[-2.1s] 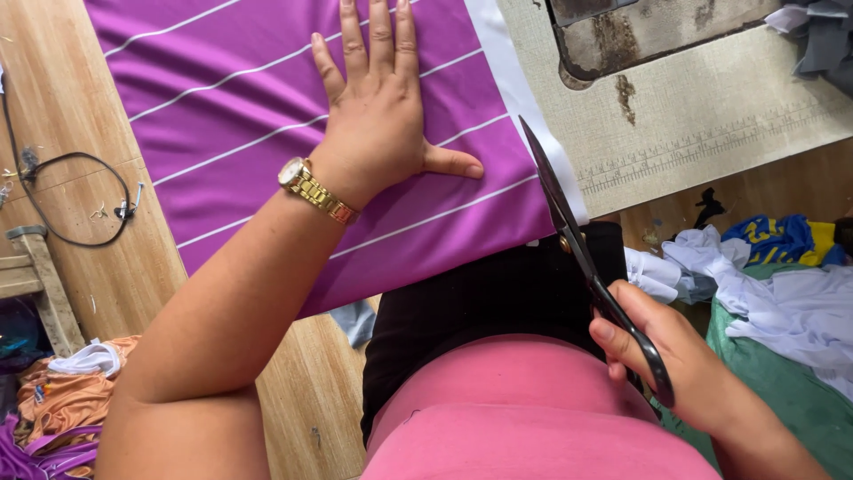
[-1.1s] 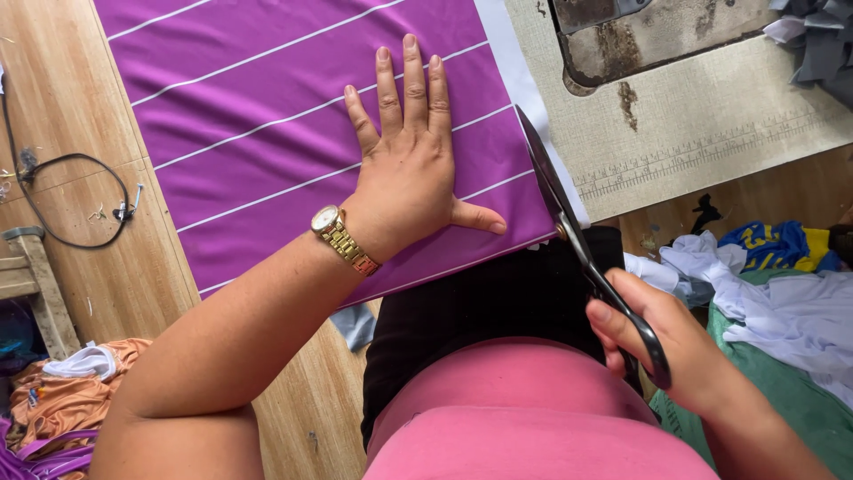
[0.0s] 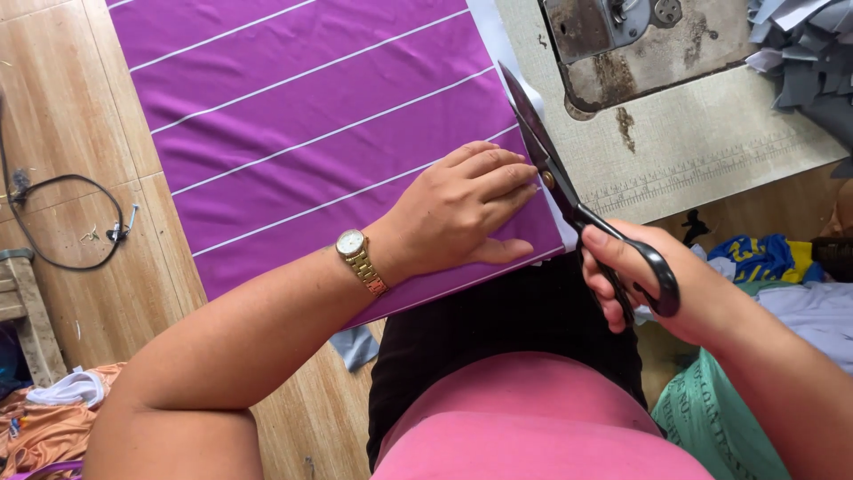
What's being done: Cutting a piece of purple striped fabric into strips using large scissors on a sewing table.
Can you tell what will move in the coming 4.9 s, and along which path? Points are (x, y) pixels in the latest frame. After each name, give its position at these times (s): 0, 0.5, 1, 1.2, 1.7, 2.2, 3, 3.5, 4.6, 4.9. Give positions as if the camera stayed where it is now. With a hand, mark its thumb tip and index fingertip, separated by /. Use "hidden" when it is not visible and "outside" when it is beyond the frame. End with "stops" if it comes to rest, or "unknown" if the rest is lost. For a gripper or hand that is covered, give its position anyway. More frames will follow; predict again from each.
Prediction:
large black scissors: (566, 195) (567, 189) (561, 182) (549, 161) (535, 136) (524, 104) (504, 54) (509, 24) (520, 0) (586, 55)
left hand: (542, 244)/(536, 185) (534, 253)/(537, 183) (535, 255)/(549, 183) (534, 255)/(552, 186) (533, 256)/(551, 186) (531, 256)/(552, 186) (527, 253)/(553, 187) (530, 254)/(556, 188) (527, 250)/(555, 197) (510, 199)/(539, 137)
right hand: (587, 232)/(592, 276) (586, 229)/(606, 265) (569, 216)/(593, 252) (558, 191)/(578, 234) (546, 154)/(555, 207) (534, 117)/(544, 174) (494, 58)/(519, 109) (475, 2)/(505, 63) (475, 5)/(530, 27) (548, 90)/(600, 105)

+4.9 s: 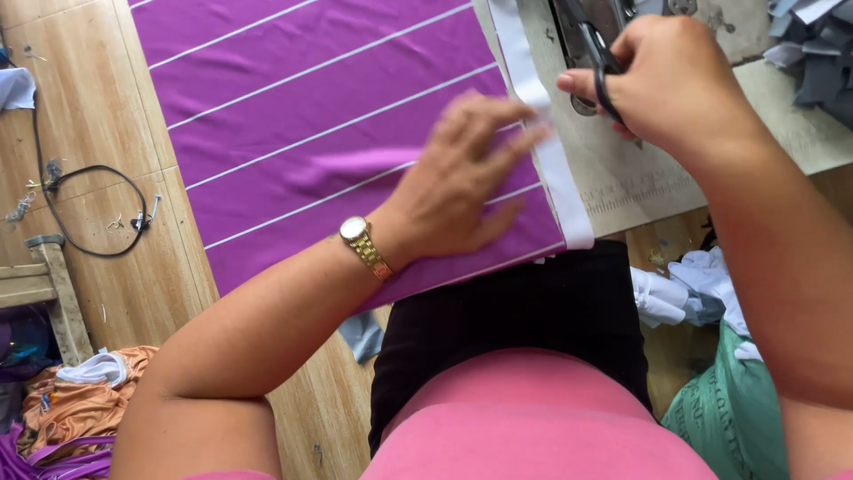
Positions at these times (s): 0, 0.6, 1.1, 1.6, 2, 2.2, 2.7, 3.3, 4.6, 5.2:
large black scissors: (596, 51) (722, 185) (682, 232) (547, 237) (557, 234) (583, 198) (658, 236) (700, 272) (668, 306) (643, 314)
purple fabric with white stripes: (349, 140) (333, 165) (338, 125) (341, 93) (339, 86) (341, 85) (370, 107) (362, 128) (371, 161) (367, 166)
left hand: (516, 195)/(544, 133) (452, 218)/(460, 91) unknown
right hand: (556, 86)/(609, 102) (726, 261)/(770, 255) (695, 313)/(729, 301) (568, 303)/(606, 284) (584, 296)/(627, 283) (596, 276)/(632, 270) (670, 317)/(679, 304) (711, 342)/(703, 333) (700, 367)/(660, 355) (674, 387)/(657, 378)

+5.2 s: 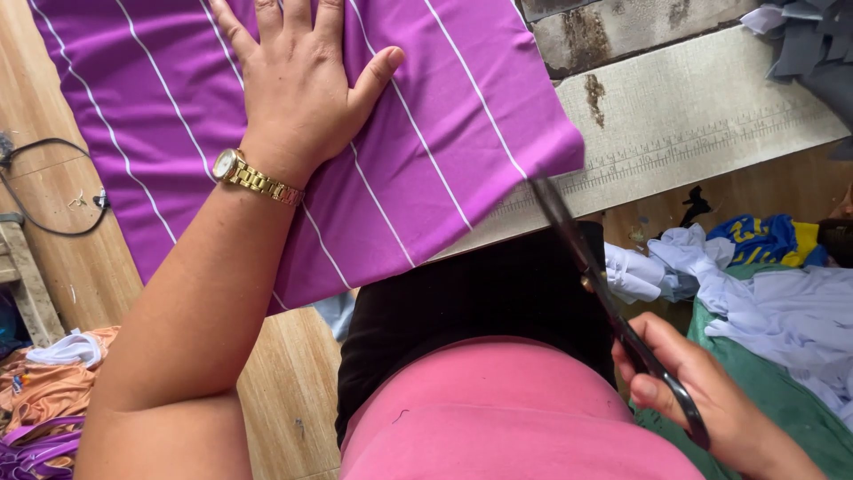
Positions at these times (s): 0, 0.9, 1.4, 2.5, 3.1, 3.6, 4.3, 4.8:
large black scissors: (606, 300) (599, 293) (588, 268) (567, 225) (627, 334) (596, 311) (577, 264) (560, 231)
purple fabric with white stripes: (320, 140) (323, 153) (319, 152) (319, 146) (332, 164) (327, 160) (321, 154) (320, 150)
left hand: (403, 49)/outside (402, 54)/outside (402, 57)/outside (458, 121)/outside (467, 155)/(431, 49) unknown
right hand: (631, 377)/(618, 364) (621, 369)/(627, 372) (607, 340)/(624, 357) (576, 284)/(611, 312) (654, 411)/(642, 402) (611, 386)/(619, 379) (596, 339)/(610, 344) (577, 300)/(600, 313)

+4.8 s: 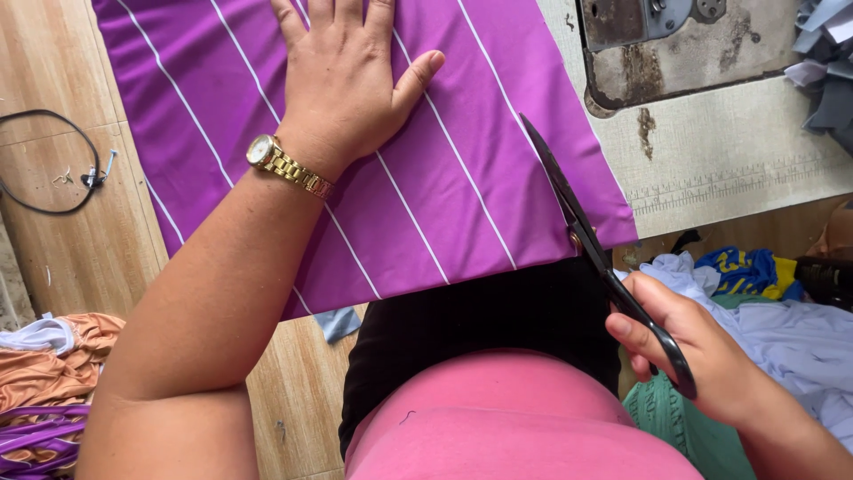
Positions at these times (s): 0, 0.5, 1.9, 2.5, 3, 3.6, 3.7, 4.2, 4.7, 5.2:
large black scissors: (596, 253) (602, 269) (598, 302) (592, 275) (582, 259) (589, 286) (591, 290) (580, 250) (582, 236) (577, 215)
purple fabric with white stripes: (367, 153) (364, 150) (362, 155) (348, 154) (347, 153) (365, 164) (366, 165) (364, 153) (342, 117) (342, 117)
left hand: (442, 55)/outside (478, 88)/outside (442, 109)/(405, 1) (442, 108)/(404, 4) (453, 121)/(416, 11) (492, 197)/(459, 87) (493, 198)/(459, 86) (491, 199)/(462, 87) (512, 234)/(533, 192) (501, 273)/(542, 210)
right hand: (611, 322)/(630, 337) (620, 338)/(633, 354) (609, 373)/(618, 379) (603, 344)/(615, 355) (596, 332)/(620, 349) (596, 356)/(612, 369) (598, 357)/(619, 374) (582, 310)/(608, 331) (596, 294)/(619, 322) (588, 273)/(622, 302)

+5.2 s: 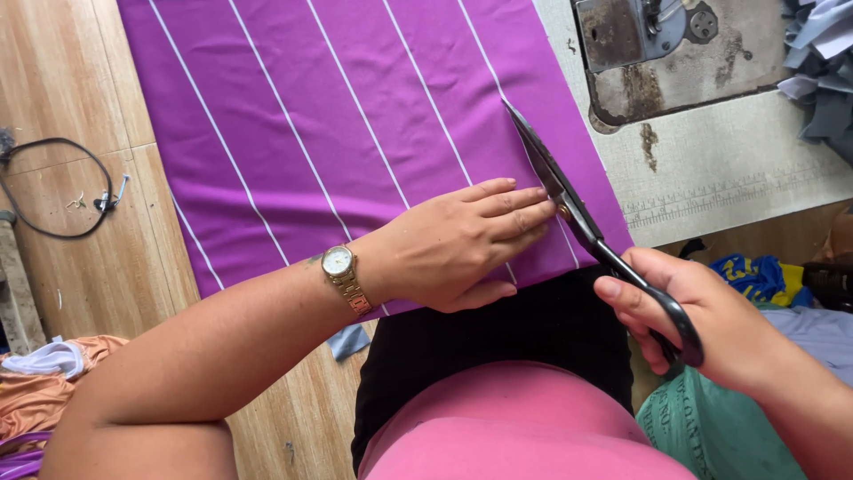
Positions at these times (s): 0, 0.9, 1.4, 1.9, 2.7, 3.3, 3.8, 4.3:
large black scissors: (586, 229) (552, 149) (534, 116) (513, 81) (478, 8) outside (434, 8) (438, 76)
left hand: (515, 288)/(553, 226) (526, 299)/(574, 232) (526, 298)/(570, 235) (526, 297)/(574, 234) (529, 300)/(576, 233) (529, 303)/(575, 235) (528, 297)/(572, 235) (525, 294)/(573, 235)
right hand: (600, 286)/(634, 313) (565, 191)/(576, 224) (541, 146)/(561, 195) (515, 94)/(533, 150) (473, 21)/(505, 71) outside/(480, 10) (414, 96)/(476, 65) (557, 155)/(494, 121)

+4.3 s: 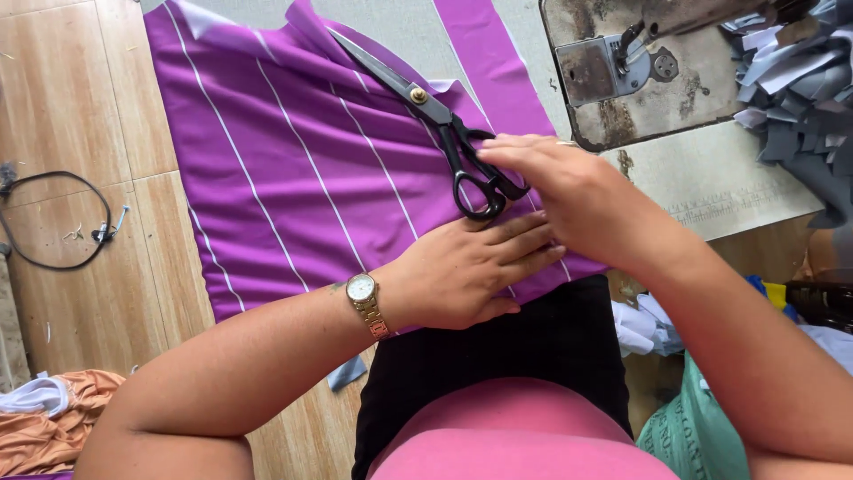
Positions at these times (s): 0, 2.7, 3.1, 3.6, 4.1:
purple fabric with white stripes: (340, 180) (340, 180) (340, 180) (340, 180) (358, 184)
bunch of purple fabric strips: hidden hidden (613, 146) (713, 106) (748, 121)
left hand: (519, 308)/(562, 252) (515, 309)/(564, 243) (524, 290)/(571, 259) (479, 169)/(496, 135) (368, 127)/(333, 95)

